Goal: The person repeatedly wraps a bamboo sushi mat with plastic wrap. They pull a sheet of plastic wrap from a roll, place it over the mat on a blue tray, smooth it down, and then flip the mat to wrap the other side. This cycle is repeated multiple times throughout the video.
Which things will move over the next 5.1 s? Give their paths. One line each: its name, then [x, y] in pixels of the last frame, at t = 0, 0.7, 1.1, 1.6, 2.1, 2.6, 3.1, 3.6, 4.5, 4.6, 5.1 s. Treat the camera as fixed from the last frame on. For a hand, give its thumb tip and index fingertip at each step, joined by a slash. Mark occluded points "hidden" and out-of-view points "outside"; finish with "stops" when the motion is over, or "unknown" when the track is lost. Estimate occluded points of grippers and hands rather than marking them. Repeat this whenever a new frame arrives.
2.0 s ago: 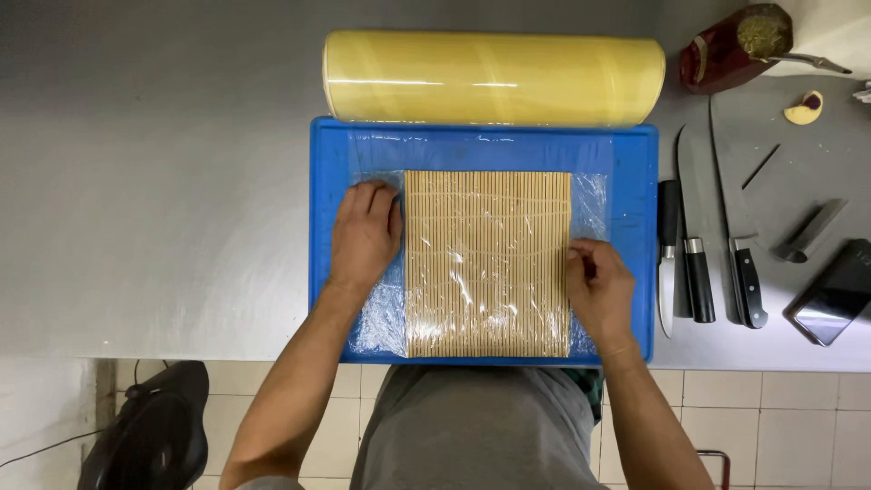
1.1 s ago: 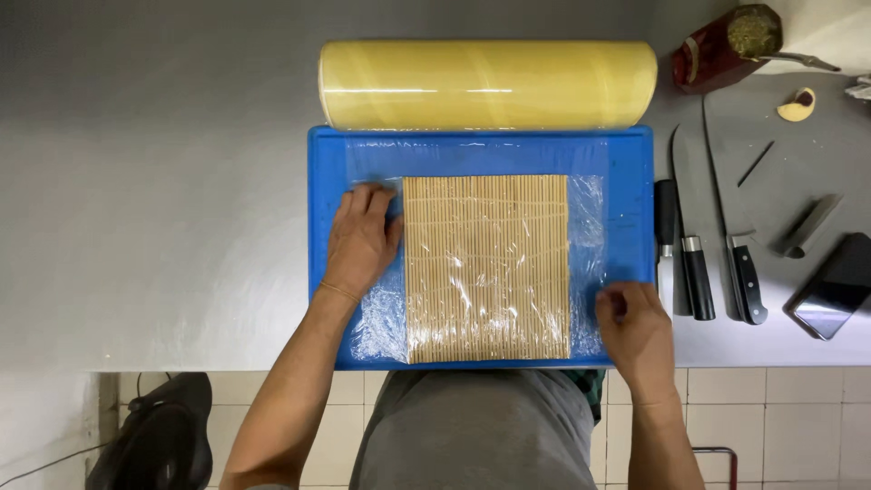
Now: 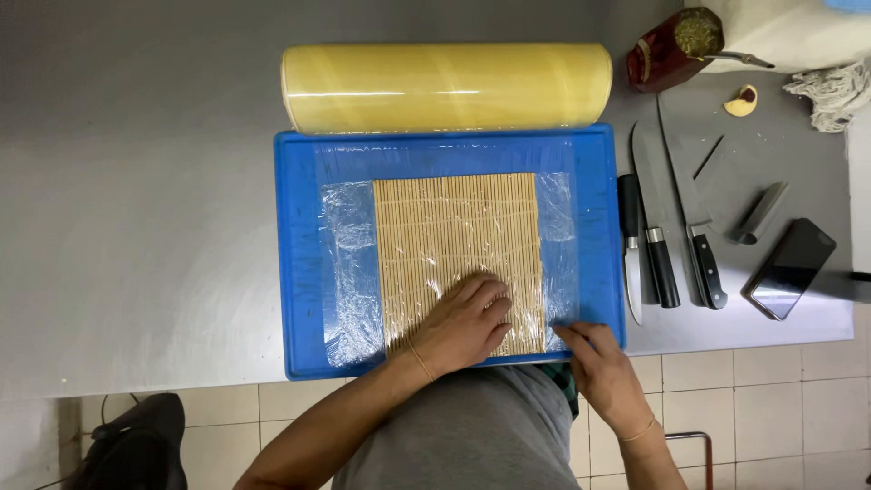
bamboo sushi mat in plastic wrap: [460, 267] [468, 270] [478, 236] [474, 132] [473, 177] [484, 312] [500, 423] [495, 435] [501, 425] [497, 418] [472, 269]
left hand: [509, 329]/[507, 307] [408, 371]/[419, 333] [358, 277]/[359, 257] [368, 171]/[357, 158] [365, 181]/[360, 192] [368, 287]/[380, 279] [373, 381]/[384, 367] [372, 395]/[385, 378] [357, 398]/[364, 368] [362, 407]/[367, 369] [358, 279]/[365, 280]
right hand: [574, 351]/[558, 328] [600, 345]/[591, 346] [655, 239]/[664, 234] [547, 157]/[547, 151] [539, 177]/[531, 180] [561, 296]/[543, 267] [564, 372]/[544, 348] [566, 396]/[553, 366] [572, 400]/[553, 356] [581, 394]/[564, 355] [572, 261]/[573, 256]

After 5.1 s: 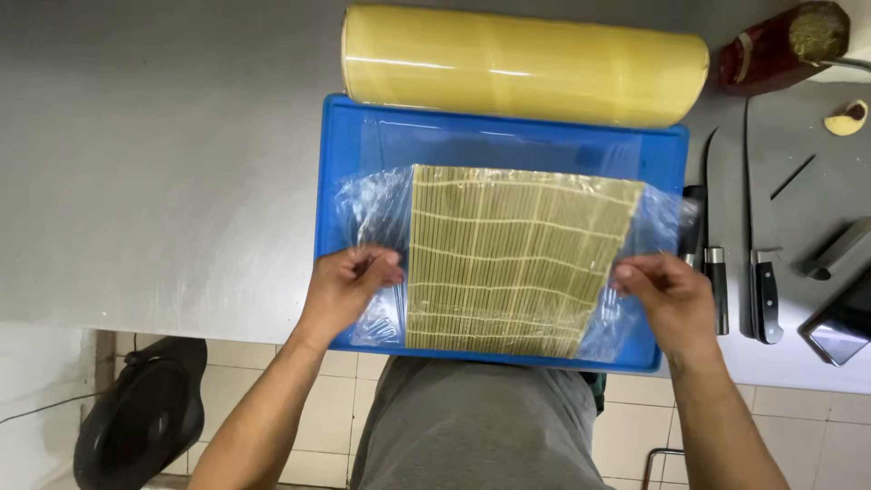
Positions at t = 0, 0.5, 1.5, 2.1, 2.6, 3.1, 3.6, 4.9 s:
bamboo sushi mat in plastic wrap: [512, 265] [497, 258] [499, 255] [498, 259] [498, 259] [498, 258] [511, 261] [521, 140]
left hand: [393, 259]/[399, 261] [400, 213]/[386, 224] [462, 191]/[425, 145] [412, 338]/[373, 286] [481, 334]/[485, 321] [555, 369]/[575, 320] [438, 348]/[452, 334] [419, 154]/[418, 151]
right hand: [620, 271]/[622, 266] [598, 230]/[611, 220] [553, 198]/[597, 168] [557, 344]/[591, 297] [604, 341]/[607, 348] [603, 369]/[583, 344] [620, 366]/[608, 364] [602, 164]/[593, 171]

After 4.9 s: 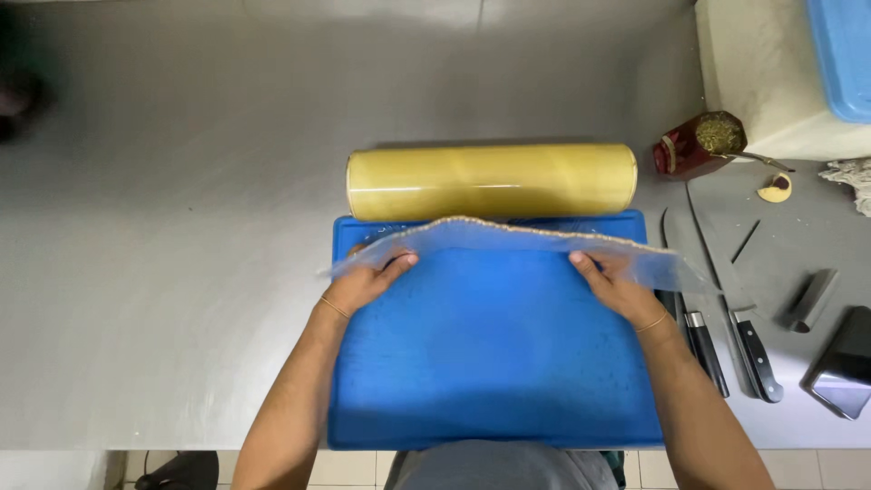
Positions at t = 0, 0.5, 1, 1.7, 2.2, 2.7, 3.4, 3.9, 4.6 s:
bamboo sushi mat in plastic wrap: [497, 240] [504, 347] outside outside outside [507, 378] [487, 342] stops
left hand: [413, 260]/[413, 257] [404, 321]/[418, 316] [404, 445]/[415, 432] [400, 469]/[411, 450] [372, 462]/[382, 450] [374, 432]/[382, 430] [395, 302]/[365, 273] [516, 319]/[501, 280] [454, 349]/[414, 305]
right hand: [569, 251]/[564, 257] [584, 323]/[568, 316] [587, 436]/[575, 416] [599, 476]/[576, 444] [603, 465]/[582, 442] [601, 426]/[592, 428] [585, 302]/[607, 283] [508, 302]/[515, 271] [531, 327]/[566, 291]

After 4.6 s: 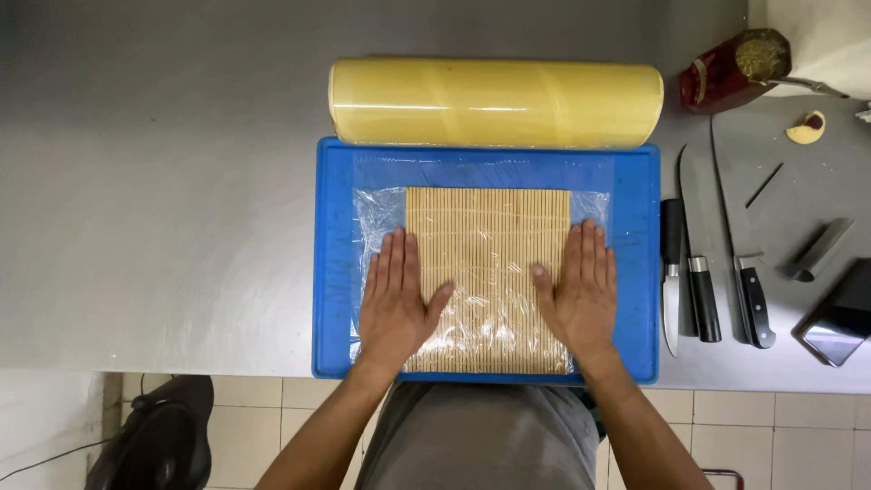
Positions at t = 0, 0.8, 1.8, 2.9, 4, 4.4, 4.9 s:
bamboo sushi mat in plastic wrap: [489, 280] [489, 280] [489, 280] [484, 283] [521, 122] [516, 137] [499, 242]
left hand: [451, 286]/[410, 239] [517, 256]/[496, 210] [397, 356]/[373, 314] [562, 392]/[572, 333] [296, 104]/[385, 74] [407, 182]/[405, 172] [391, 231]/[406, 226]
right hand: [534, 267]/[574, 232] [501, 252]/[513, 202] [585, 375]/[597, 346] [597, 378]/[587, 358] [652, 137]/[676, 111] [583, 185]/[581, 182] [594, 233]/[575, 224]

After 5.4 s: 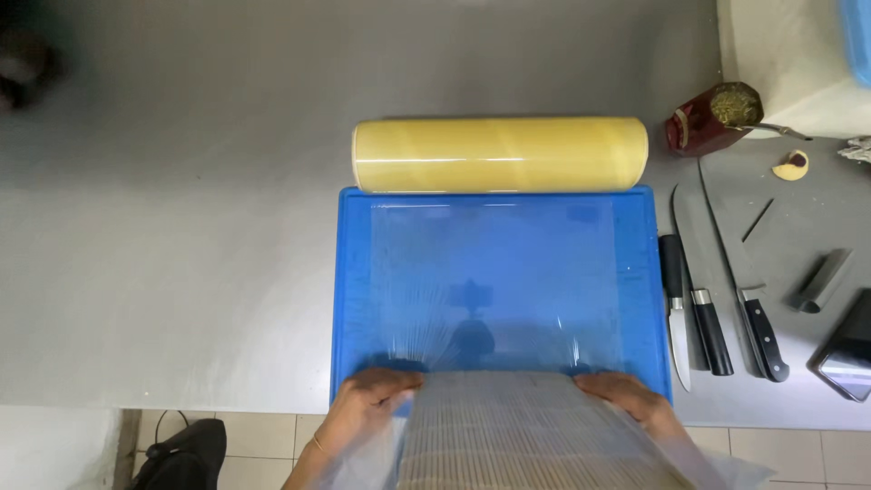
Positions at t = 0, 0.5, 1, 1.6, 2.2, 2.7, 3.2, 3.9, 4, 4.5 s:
bamboo sushi mat in plastic wrap: [510, 436] [520, 483] [518, 488] [528, 463] [501, 318] stops
left hand: [412, 391]/[421, 381] [414, 426]/[422, 412] [408, 431]/[418, 416] [378, 426]/[391, 412] [387, 379]/[385, 385] [403, 262]/[372, 226] [510, 291]/[494, 252] [441, 366]/[404, 314] [432, 390]/[398, 337] [516, 366]/[511, 333]
right hand: [597, 413]/[583, 378] [620, 475]/[601, 443] [602, 446]/[587, 418] [620, 438]/[600, 411] [613, 381]/[617, 378] [599, 257]/[629, 229] [510, 272]/[530, 235] [547, 350]/[583, 307] [556, 387]/[589, 342] [614, 385]/[616, 384]

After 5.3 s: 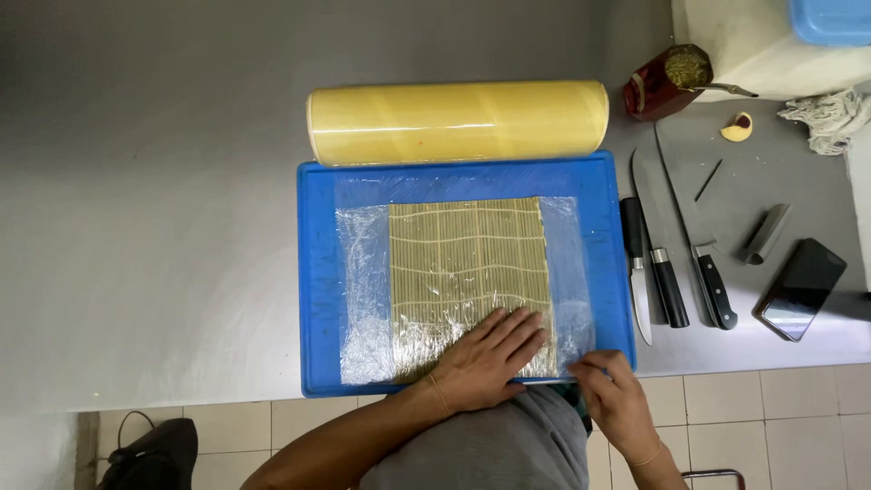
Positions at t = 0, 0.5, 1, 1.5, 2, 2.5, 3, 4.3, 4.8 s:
bamboo sushi mat in plastic wrap: [471, 291] [480, 295] [485, 140] [480, 165] [481, 282] [501, 418] [508, 444] [469, 293] [468, 293]
left hand: [525, 390]/[542, 331] [391, 380]/[404, 352] [370, 161]/[367, 135] [388, 199]/[387, 200] [381, 269]/[389, 271] [386, 384]/[397, 374] [388, 409]/[397, 398] [357, 371]/[353, 374] [369, 280]/[337, 251]
right hand: [578, 374]/[570, 365] [613, 364]/[616, 362] [593, 150]/[608, 141] [552, 194]/[550, 197] [578, 277]/[546, 260] [567, 366]/[551, 353] [575, 418]/[560, 389] [578, 357]/[588, 371] [568, 260]/[587, 243]

